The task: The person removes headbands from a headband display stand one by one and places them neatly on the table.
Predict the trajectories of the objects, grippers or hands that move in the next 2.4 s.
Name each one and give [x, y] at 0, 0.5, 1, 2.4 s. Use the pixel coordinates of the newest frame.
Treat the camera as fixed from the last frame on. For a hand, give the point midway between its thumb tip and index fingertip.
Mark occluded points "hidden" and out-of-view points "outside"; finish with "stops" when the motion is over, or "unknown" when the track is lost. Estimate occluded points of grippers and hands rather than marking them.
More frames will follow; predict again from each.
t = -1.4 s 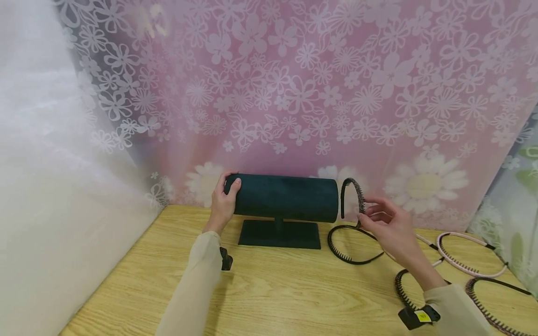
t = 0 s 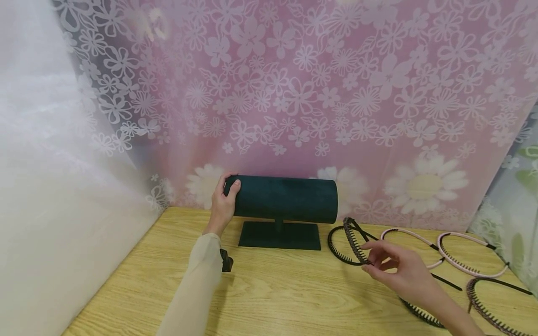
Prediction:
dark toothed headband: [358, 241] [350, 258] [346, 275] hidden
right hand: [367, 258] [356, 277] [350, 295] unknown

